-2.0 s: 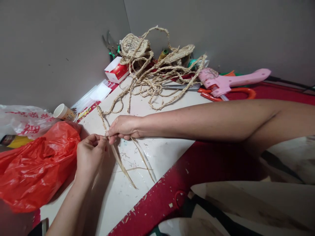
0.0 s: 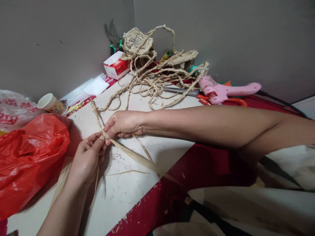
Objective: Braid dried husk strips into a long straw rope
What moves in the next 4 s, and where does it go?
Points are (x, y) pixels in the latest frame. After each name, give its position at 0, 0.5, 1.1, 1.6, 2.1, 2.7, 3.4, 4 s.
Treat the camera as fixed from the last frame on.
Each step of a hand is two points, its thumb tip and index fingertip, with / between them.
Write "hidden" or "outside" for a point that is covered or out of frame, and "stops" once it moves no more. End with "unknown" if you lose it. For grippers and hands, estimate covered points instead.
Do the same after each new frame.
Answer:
left hand: (110, 136)/(108, 137) (110, 137)/(107, 133) (110, 137)/(109, 144) (107, 136)/(104, 146) (109, 137)/(107, 146) (110, 138)/(105, 146) (109, 138)/(109, 143) (110, 147)/(108, 158)
right hand: (106, 139)/(108, 136) (113, 139)/(110, 140) (112, 138)/(110, 140) (115, 135)/(110, 137) (113, 146)/(118, 151) (120, 175)/(133, 176) (103, 139)/(115, 141) (107, 140)/(112, 146)

